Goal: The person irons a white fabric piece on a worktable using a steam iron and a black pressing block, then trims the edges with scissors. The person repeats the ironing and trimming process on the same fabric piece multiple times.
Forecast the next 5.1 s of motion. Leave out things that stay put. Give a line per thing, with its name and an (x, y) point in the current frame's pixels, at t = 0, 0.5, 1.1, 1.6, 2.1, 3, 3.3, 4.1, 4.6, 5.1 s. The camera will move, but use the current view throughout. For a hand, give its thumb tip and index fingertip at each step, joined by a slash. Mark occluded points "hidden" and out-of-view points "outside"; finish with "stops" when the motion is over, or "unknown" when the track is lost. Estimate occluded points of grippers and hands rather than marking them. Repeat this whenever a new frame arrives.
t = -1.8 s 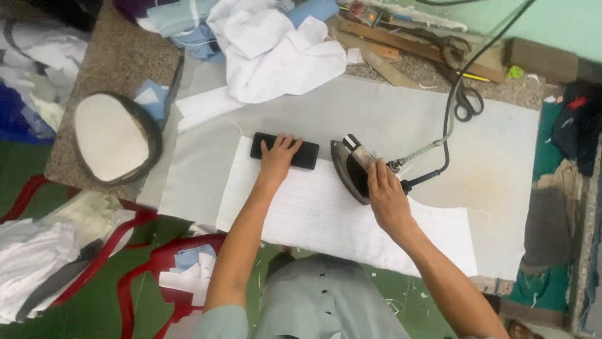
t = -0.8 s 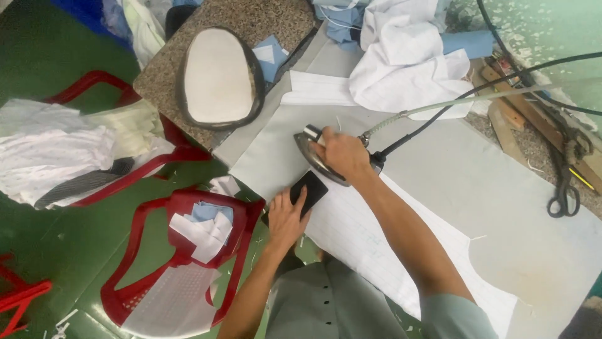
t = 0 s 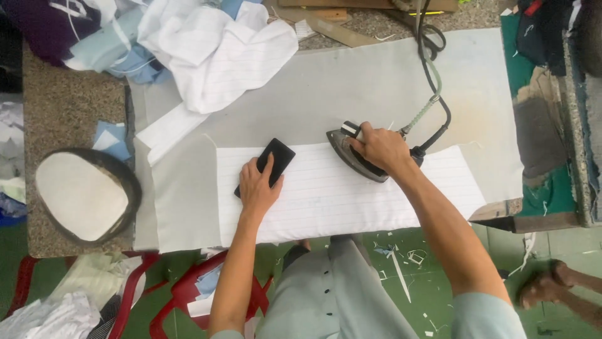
steam iron: (364, 154) (429, 108) (468, 100) (427, 133) (371, 180) (421, 174) (443, 166) (482, 151) (487, 103) (488, 102)
black pressing block: (267, 167) (349, 167) (343, 114) (342, 110) (342, 110) (342, 110) (342, 110) (342, 110) (341, 111) (376, 143)
left hand: (282, 176)/(271, 157) (361, 177)/(362, 155) (361, 129)/(356, 110) (318, 197)/(294, 189) (294, 193)/(269, 183) (312, 183)/(284, 173) (313, 184)/(285, 173) (312, 185)/(284, 174) (355, 126)/(347, 97) (393, 156)/(397, 129)
right hand: (351, 142)/(368, 138) (417, 95)/(429, 87) (457, 85)/(461, 76) (417, 135)/(419, 117) (361, 193)/(369, 175) (406, 182)/(419, 172) (426, 172)/(439, 165) (471, 138)/(485, 139) (480, 85)/(494, 80) (500, 115)/(510, 88)

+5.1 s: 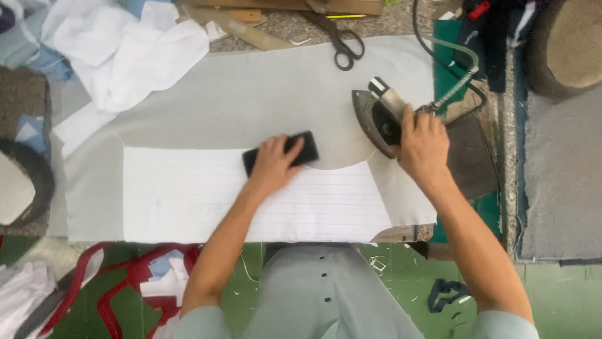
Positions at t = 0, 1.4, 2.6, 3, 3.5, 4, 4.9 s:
steam iron: (388, 122) (256, 174) (374, 146) (379, 122) (381, 119) (387, 118) (387, 118)
black pressing block: (280, 154) (155, 190) (330, 180) (351, 174) (278, 176) (237, 171) (161, 168)
large black scissors: (337, 38) (337, 38) (337, 38) (337, 38) (337, 38) (328, 31) (227, 131)
left hand: (300, 169)/(302, 142) (174, 187)/(156, 173) (333, 195)/(337, 170) (356, 190)/(357, 164) (287, 193)/(282, 164) (251, 181)/(226, 169) (178, 175)/(161, 161)
right hand: (401, 137)/(408, 109) (235, 163)/(253, 163) (364, 134)/(380, 134) (367, 107)/(385, 106) (369, 103)/(387, 102) (344, 57)/(345, 36) (237, 153)/(251, 141)

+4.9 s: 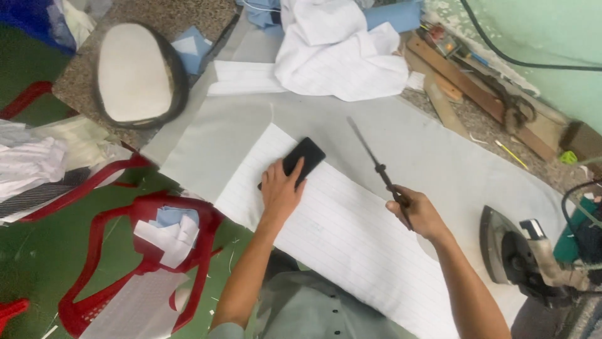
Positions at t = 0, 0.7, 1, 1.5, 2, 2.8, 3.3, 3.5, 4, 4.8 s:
black pressing block: (295, 163) (242, 145) (242, 144) (245, 147) (313, 179) (371, 224) (372, 226) (378, 228) (383, 240) (375, 199)
large black scissors: (384, 175) (328, 137) (327, 136) (341, 148) (448, 287) (439, 286) outside outside (485, 335) (440, 189)
left hand: (305, 179)/(302, 158) (256, 154)/(245, 137) (256, 154)/(246, 137) (259, 156)/(248, 139) (317, 195)/(318, 175) (376, 237)/(377, 222) (377, 238)/(380, 223) (382, 242)/(385, 226) (386, 252)/(390, 237) (375, 217)/(381, 197)
right hand: (384, 201)/(390, 193) (332, 152)/(348, 156) (333, 155)/(347, 153) (339, 177)/(352, 169) (442, 311)/(446, 321) (443, 301)/(426, 314) outside outside outside (446, 221)/(449, 201)

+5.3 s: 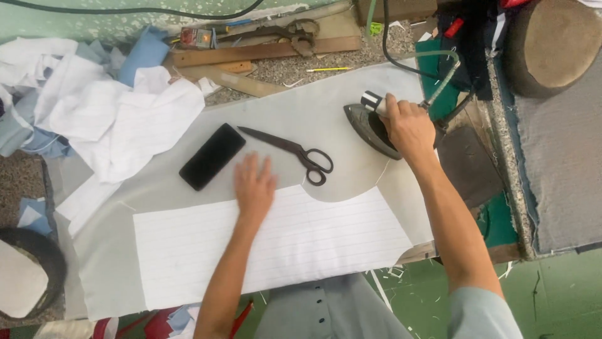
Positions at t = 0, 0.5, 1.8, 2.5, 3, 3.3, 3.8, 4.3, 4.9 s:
steam iron: (381, 127) (387, 103) stops
large black scissors: (295, 151) (292, 136) (278, 113) stops
white striped fabric piece: (268, 245) (268, 245) (277, 221) (295, 241) (279, 227) (243, 214) (269, 284) (248, 238) (272, 228)
left hand: (275, 175)/(271, 157) (332, 164)/(322, 145) (158, 301)/(158, 297) (229, 287)/(217, 280) (231, 253)/(222, 245) (119, 296)/(113, 282) (135, 288)/(143, 296) (199, 259)/(184, 244) (205, 266)/(182, 253)
right hand: (384, 116)/(391, 95) (374, 180)/(370, 163) (271, 247)/(268, 229) (235, 277)/(215, 270) (249, 208)/(235, 213) (363, 198)/(361, 192) (370, 232)/(379, 226) (329, 233)/(342, 213) (356, 247)/(368, 221)

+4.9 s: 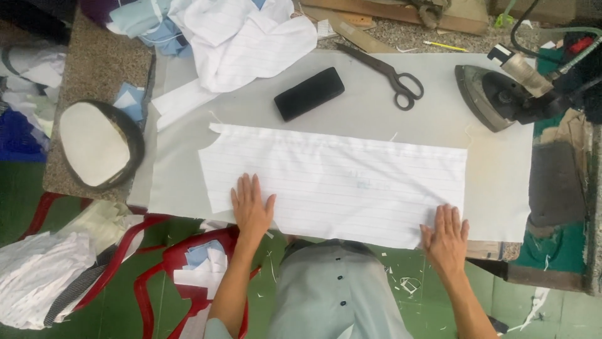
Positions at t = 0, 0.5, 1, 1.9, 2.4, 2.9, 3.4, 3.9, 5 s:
steam iron: (499, 92) (499, 92) (499, 92) (473, 181) (469, 191) (465, 187) (311, 154) (335, 160) (363, 159)
black pressing block: (309, 93) (309, 93) (309, 93) (309, 93) (316, 93) (253, 152) (233, 151) stops
white striped fabric piece: (334, 186) (291, 188) (284, 191) stops
left hand: (273, 195)/(255, 176) (231, 196)/(214, 176) (332, 183)/(323, 159) (379, 137)/(373, 113) (313, 116)/(306, 90) (264, 168)/(251, 151) (358, 202)/(352, 195) (440, 187)/(410, 170) (455, 183)/(422, 168)
right hand: (421, 225)/(438, 205) (369, 240)/(376, 217) (414, 167)/(419, 152) (478, 171)/(498, 157) (494, 228)/(501, 197) (459, 174)/(478, 162) (298, 156)/(299, 138) (319, 160)/(332, 151) (349, 159)/(359, 150)

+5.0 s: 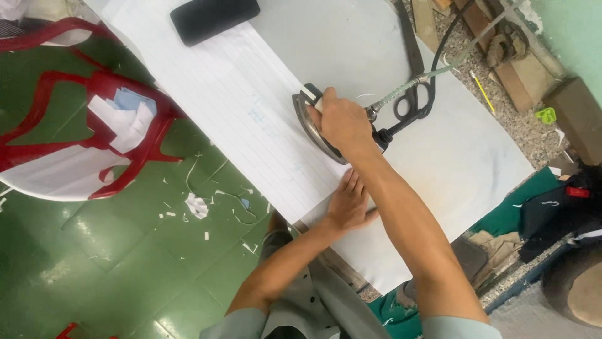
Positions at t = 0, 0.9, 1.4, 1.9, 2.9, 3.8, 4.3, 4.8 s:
steam iron: (325, 125) (353, 159) (348, 156) (329, 205) (357, 181) (354, 188) (376, 187) (448, 197)
black pressing block: (214, 16) (214, 16) (214, 16) (214, 16) (214, 16) (244, 48) (327, 164) (369, 163)
left hand: (381, 214)/(369, 181) (336, 228)/(325, 191) (323, 254)/(330, 223) (320, 171)/(340, 161) (412, 107)/(433, 86) (240, 75)/(248, 42) (328, 181)/(340, 162) (372, 183)/(377, 156)
right hand: (310, 111)/(327, 113) (341, 146)/(360, 150) (344, 135)/(358, 147) (344, 191)/(345, 210) (370, 170)/(369, 192) (375, 172)/(378, 193) (390, 170)/(396, 189) (431, 217)/(462, 211)

